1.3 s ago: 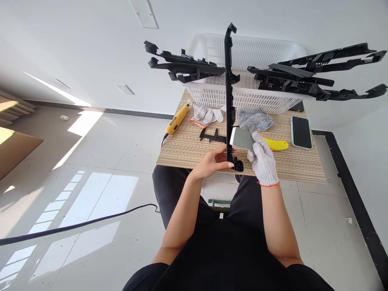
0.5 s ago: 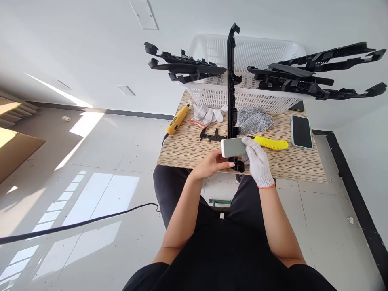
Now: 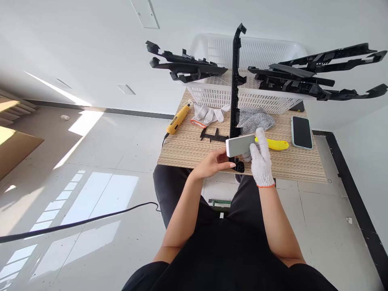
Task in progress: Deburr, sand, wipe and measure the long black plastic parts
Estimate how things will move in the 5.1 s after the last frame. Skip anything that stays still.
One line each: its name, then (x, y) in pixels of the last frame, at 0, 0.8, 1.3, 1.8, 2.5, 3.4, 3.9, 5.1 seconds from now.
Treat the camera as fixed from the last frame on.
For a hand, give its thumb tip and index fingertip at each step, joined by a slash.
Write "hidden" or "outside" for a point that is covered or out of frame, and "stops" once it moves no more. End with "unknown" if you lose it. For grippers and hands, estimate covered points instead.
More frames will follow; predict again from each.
gray and white sanding block: (241, 145) (233, 151) (235, 149) (232, 151) (240, 146) (242, 145) (239, 146) (234, 150)
right hand: (253, 144)/(259, 129) (247, 144)/(247, 135) (248, 145)/(248, 135) (247, 145)/(246, 136) (249, 144)/(248, 136) (251, 143)/(250, 136) (250, 144)/(248, 137) (247, 145)/(245, 138)

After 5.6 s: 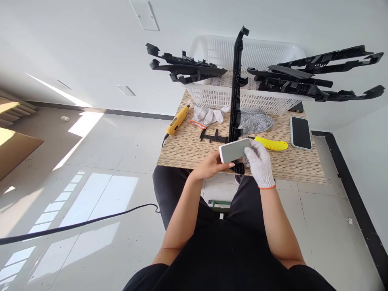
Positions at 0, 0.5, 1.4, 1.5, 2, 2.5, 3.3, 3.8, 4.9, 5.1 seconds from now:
long black plastic part: (235, 100) (236, 101) (239, 101) (240, 102) (241, 102) (240, 104) (236, 108) stops
gray and white sanding block: (235, 150) (235, 150) (238, 149) (242, 148) (244, 146) (249, 147) (246, 148) (240, 141) (237, 148) (235, 149)
left hand: (235, 165)/(237, 155) (235, 165)/(237, 154) (236, 167)/(238, 153) (236, 167)/(237, 154) (236, 170)/(237, 155) (235, 169)/(237, 152) (231, 158)/(232, 154) stops
right hand: (248, 146)/(247, 139) (247, 146)/(247, 139) (250, 145)/(250, 139) (250, 146)/(249, 139) (252, 145)/(251, 138) (259, 145)/(263, 140) (253, 152)/(256, 140) (251, 145)/(249, 148) (250, 143)/(246, 143) (243, 147)/(244, 137)

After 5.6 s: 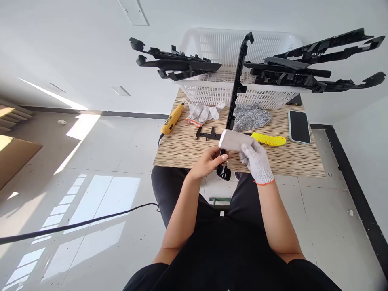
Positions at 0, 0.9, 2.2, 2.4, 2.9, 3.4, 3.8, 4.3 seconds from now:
gray and white sanding block: (236, 141) (239, 140) (232, 145) (232, 146) (232, 145) (231, 146) (242, 137) (244, 135)

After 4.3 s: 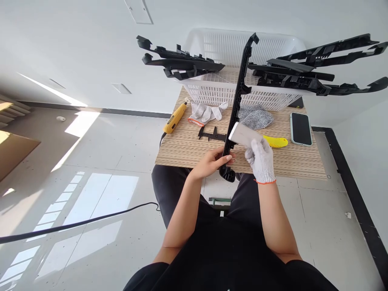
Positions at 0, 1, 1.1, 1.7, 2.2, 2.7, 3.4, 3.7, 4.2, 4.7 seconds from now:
gray and white sanding block: (246, 136) (240, 142) (235, 147) (246, 137) (242, 141) (241, 142) (245, 138) (236, 146) (235, 147) (239, 142)
left hand: (232, 156)/(233, 156) (231, 154)/(229, 160) (231, 154)/(228, 160) (230, 154)/(227, 161) (230, 154)/(228, 162) (230, 154)/(227, 161) (230, 155)/(226, 161) (229, 155)/(226, 159) stops

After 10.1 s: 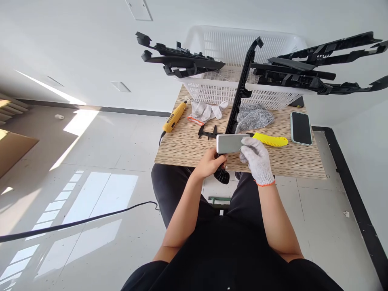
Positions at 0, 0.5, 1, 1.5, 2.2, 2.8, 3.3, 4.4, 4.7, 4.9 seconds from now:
gray and white sanding block: (232, 143) (231, 145) (231, 144) (233, 142) (232, 142) (240, 136) (238, 137) (236, 137) (238, 136) (242, 132)

